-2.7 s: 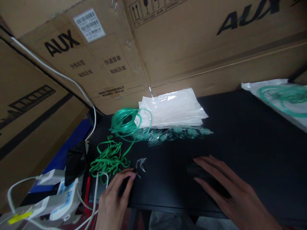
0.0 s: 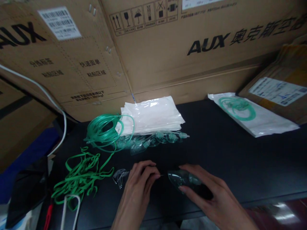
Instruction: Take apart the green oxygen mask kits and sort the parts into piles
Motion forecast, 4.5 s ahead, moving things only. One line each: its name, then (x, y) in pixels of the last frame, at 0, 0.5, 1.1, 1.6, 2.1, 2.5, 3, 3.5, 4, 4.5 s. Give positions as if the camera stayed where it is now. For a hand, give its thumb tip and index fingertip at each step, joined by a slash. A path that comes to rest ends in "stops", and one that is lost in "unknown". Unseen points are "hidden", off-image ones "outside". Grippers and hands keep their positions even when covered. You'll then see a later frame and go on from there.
clear green oxygen mask: (185, 181) (183, 187) (183, 193) (179, 178) (179, 184) (178, 187) (178, 191) (185, 199) (179, 189) (171, 175)
metal nose clip: (162, 175) (164, 179) (168, 185) (169, 175) (172, 183) (171, 184) (176, 190) (178, 199) hidden hidden
left hand: (152, 174)/(160, 176) (157, 182)/(168, 185) (169, 188)/(167, 181) (170, 180)/(173, 179) (171, 186)/(173, 190) (170, 187)/(170, 189) (173, 191)/(175, 197) (166, 186)/(172, 179) (164, 175)/(168, 181) (161, 174)/(165, 183)
right hand: (183, 184)/(177, 170) (177, 191)/(172, 176) (179, 202)/(170, 187) (179, 191)/(173, 177) (180, 185)/(179, 183) (173, 183)/(172, 184) (178, 193)/(176, 196) (184, 184)/(181, 189) (187, 185)/(181, 167) (184, 177)/(174, 174)

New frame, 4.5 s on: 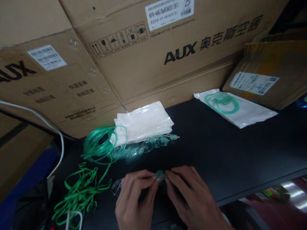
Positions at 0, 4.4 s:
clear green oxygen mask: (161, 178) (201, 202)
left hand: (152, 179)/(155, 187) (144, 188)/(134, 180)
right hand: (172, 178)/(163, 177) (197, 179)/(186, 180)

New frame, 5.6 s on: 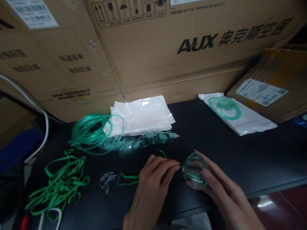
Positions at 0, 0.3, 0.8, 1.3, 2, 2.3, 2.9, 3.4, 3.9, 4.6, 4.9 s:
clear green oxygen mask: (195, 171) (194, 171) (192, 173) (187, 179) (177, 187) (178, 187) (178, 188) (176, 191) (174, 189) (173, 197) (183, 185)
green elastic strap: (132, 178) (131, 179) (129, 180) (129, 181) (130, 183) (132, 184) (132, 183) (165, 186) (161, 180) (160, 190) (160, 210)
left hand: (175, 168)/(180, 167) (175, 168)/(180, 167) (173, 171)/(179, 171) (173, 172)/(178, 167) (172, 181)/(182, 175) (172, 186)/(183, 177) (169, 195)/(178, 186) (167, 195)/(174, 187) (160, 156)/(157, 162) (162, 152)/(163, 154) (158, 163)/(159, 159)
right hand: (204, 169)/(197, 154) (202, 171)/(196, 154) (195, 177)/(192, 157) (186, 188)/(187, 170) (186, 186)/(185, 184) (185, 188)/(180, 186) (190, 188)/(180, 188) (205, 185)/(200, 187) (174, 204)/(178, 170) (178, 213)/(163, 179) (178, 193)/(175, 178)

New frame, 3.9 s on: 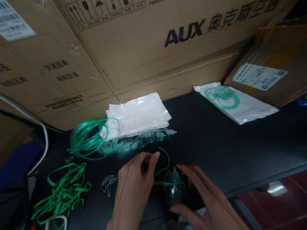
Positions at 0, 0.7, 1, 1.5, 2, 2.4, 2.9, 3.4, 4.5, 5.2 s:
clear green oxygen mask: (174, 187) (174, 194) (182, 182) (169, 176) (168, 176) (169, 177) (169, 177) (166, 176) (165, 178) (168, 179)
green elastic strap: (160, 179) (161, 188) (160, 210) (158, 207) (157, 208) (158, 210) (160, 210) (160, 213) stops
left hand: (157, 155)/(156, 161) (160, 150)/(161, 153) (154, 162)/(155, 158) (160, 187)/(166, 185) (156, 191)/(162, 190) (156, 190)/(162, 189) (160, 191)/(162, 184) (165, 189)/(166, 177) (165, 189)/(168, 177) (163, 188)/(167, 176)
right hand: (175, 201)/(175, 167) (182, 209)/(164, 177) (177, 190)/(174, 175) (168, 166)/(168, 179) (162, 169)/(164, 175) (163, 168)/(165, 175) (164, 173)/(166, 177) (174, 176)/(171, 171) (187, 174)/(180, 177) (184, 173)/(176, 181)

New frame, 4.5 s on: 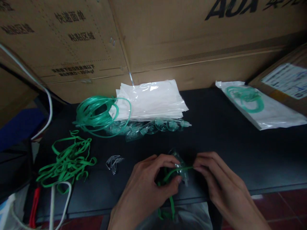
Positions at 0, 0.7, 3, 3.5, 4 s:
clear green oxygen mask: (177, 167) (180, 169) hidden hidden (256, 179)
green elastic strap: (171, 199) (172, 201) hidden hidden (209, 173)
coiled green oxygen tube: hidden hidden (95, 107) outside (194, 147)
left hand: (175, 178)/(181, 167) (172, 176)/(179, 166) (111, 109)/(108, 107) unknown

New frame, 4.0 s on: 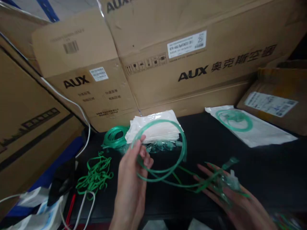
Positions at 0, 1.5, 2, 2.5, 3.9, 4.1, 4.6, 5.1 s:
clear green oxygen mask: (227, 185) (216, 157) (213, 186) (210, 219) (230, 205) (227, 186) (186, 164) (182, 168)
green elastic strap: (194, 182) (200, 174) (201, 194) (201, 216) (211, 224) (219, 208) (188, 182) (183, 182)
coiled green oxygen tube: (160, 151) (173, 176) (173, 188) (173, 193) (169, 198) (168, 191) (167, 173) (163, 172)
right hand: (225, 182)/(210, 168) (199, 152)/(200, 150) unknown

